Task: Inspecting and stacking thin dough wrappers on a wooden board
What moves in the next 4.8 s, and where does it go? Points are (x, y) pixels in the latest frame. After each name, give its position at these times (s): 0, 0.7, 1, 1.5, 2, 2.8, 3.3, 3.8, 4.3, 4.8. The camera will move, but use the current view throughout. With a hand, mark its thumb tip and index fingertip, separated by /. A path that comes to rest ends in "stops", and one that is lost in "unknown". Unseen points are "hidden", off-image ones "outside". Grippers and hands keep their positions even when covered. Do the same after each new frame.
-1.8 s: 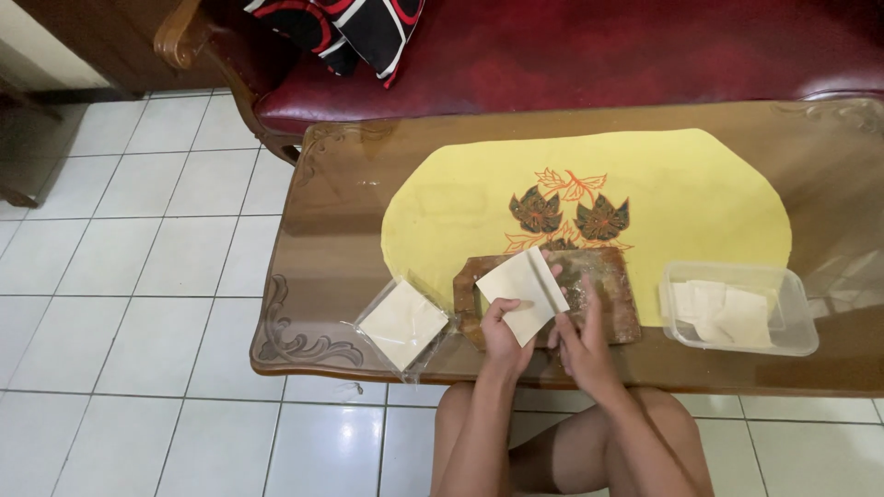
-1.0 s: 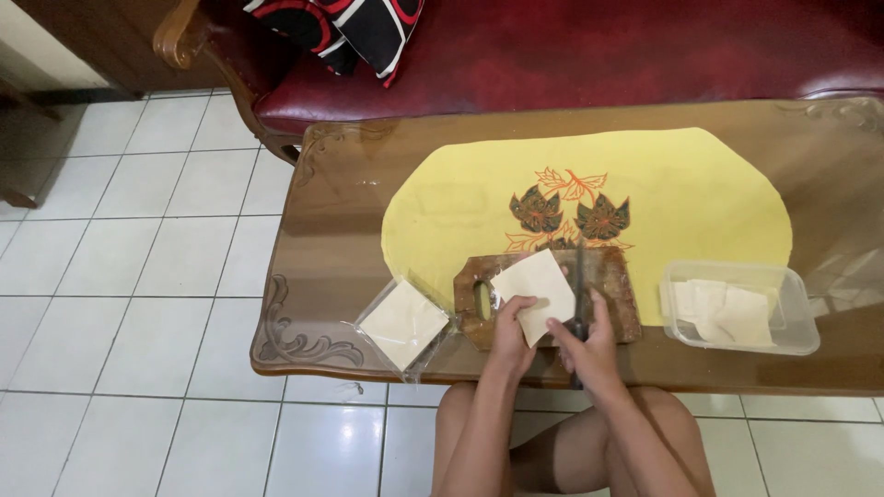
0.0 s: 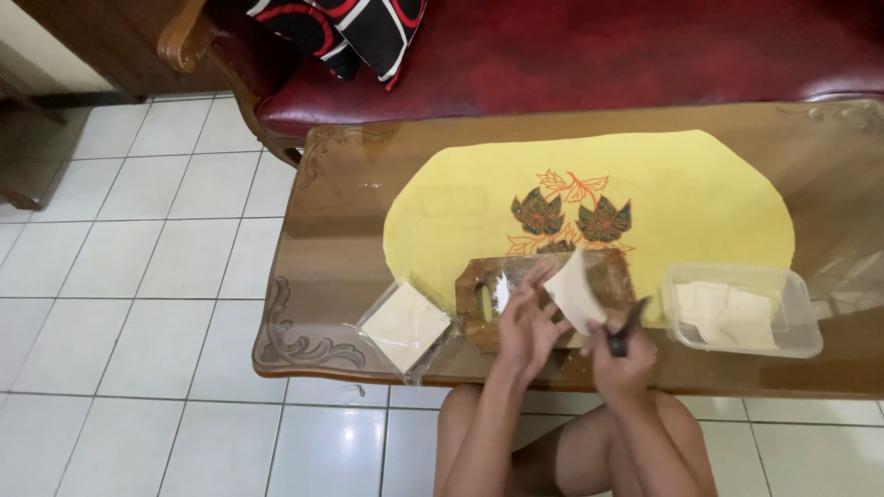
stack of square dough wrappers: (573, 293) (531, 309) (538, 307) (534, 305) (530, 304) (528, 305) (526, 305) (527, 305) (523, 298) (567, 302)
black-handled knife: (626, 329) (560, 338) (589, 326) (542, 319) (555, 308) (551, 312) (564, 302) (549, 316) (570, 320) (646, 299)
left hand: (534, 289)/(547, 265) (499, 289)/(525, 254) (531, 310)/(561, 264) (525, 317)/(552, 262) (520, 306)/(531, 288) (518, 307)/(529, 283) (517, 302)/(525, 290) (522, 289)/(537, 274) (514, 302)/(513, 250) (510, 295)/(549, 273)
right hand: (588, 318)/(599, 330) (551, 341)/(555, 329) (561, 329)/(569, 314) (554, 336)/(586, 295) (566, 315)/(605, 274) (561, 319)/(591, 282) (575, 311)/(605, 277) (554, 321)/(583, 276) (576, 313)/(593, 285) (600, 306)/(647, 273)

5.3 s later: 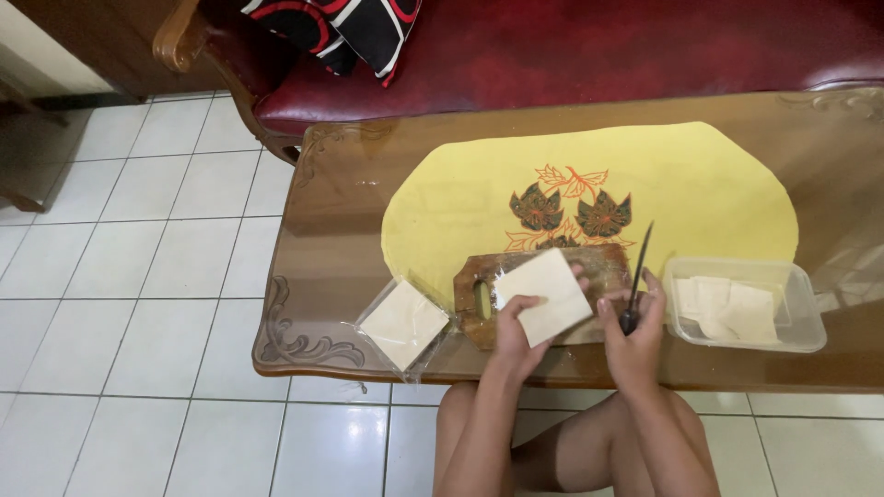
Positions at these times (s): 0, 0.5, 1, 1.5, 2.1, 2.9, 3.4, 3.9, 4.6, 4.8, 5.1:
stack of square dough wrappers: (544, 295) (529, 290) stops
black-handled knife: (635, 289) (561, 300) (541, 314) (565, 299) (551, 307) (542, 310) (549, 306) (566, 296) (555, 301) (555, 305) (576, 294)
left hand: (539, 291)/(547, 277) (527, 294)/(532, 274) (522, 297)/(534, 281) (530, 298)/(538, 280) (529, 305)/(539, 289) (529, 294)/(542, 280) (531, 283)/(546, 268) (536, 291)/(548, 273) (533, 298)/(545, 282) stops
right hand: (598, 301)/(644, 270) (567, 309)/(601, 271) (552, 323)/(582, 283) (570, 308)/(609, 264) (561, 307)/(592, 271) (554, 316)/(579, 279) (555, 311)/(591, 270) (566, 299)/(608, 259) (562, 299)/(597, 257) (561, 304)/(593, 267) (582, 304)/(614, 272)

